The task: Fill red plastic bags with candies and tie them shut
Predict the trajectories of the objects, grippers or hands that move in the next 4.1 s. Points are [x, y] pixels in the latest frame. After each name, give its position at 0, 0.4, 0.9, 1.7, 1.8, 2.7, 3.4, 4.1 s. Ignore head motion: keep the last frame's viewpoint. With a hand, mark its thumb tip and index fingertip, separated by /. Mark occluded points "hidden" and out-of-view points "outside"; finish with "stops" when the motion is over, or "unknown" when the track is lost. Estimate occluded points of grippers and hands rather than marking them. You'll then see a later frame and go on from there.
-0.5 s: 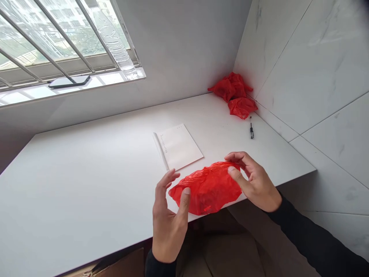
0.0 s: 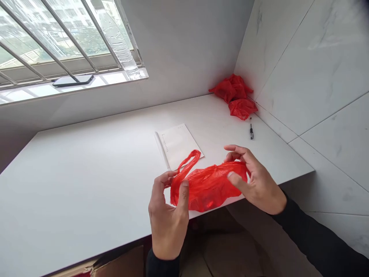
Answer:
red plastic bag: [209, 186] [209, 186] [210, 201] [212, 191] [212, 190] [208, 195] [209, 196] [214, 189]
bunch of red-wrapped candies: hidden hidden [209, 200] [204, 188] [206, 189] [198, 193] [195, 191] [209, 189]
left hand: [182, 181]/[177, 179] [165, 189]/[165, 188] [174, 207]/[176, 190] [190, 207]/[169, 180] [192, 205]/[171, 179] [186, 205]/[163, 178] [186, 204]/[163, 177] [196, 204]/[179, 180]
right hand: [227, 172]/[223, 154] [247, 178]/[245, 166] [226, 198]/[213, 190] [211, 181]/[213, 176] [211, 178]/[213, 175] [198, 184]/[198, 183] [202, 202]/[200, 201] [225, 182]/[223, 182]

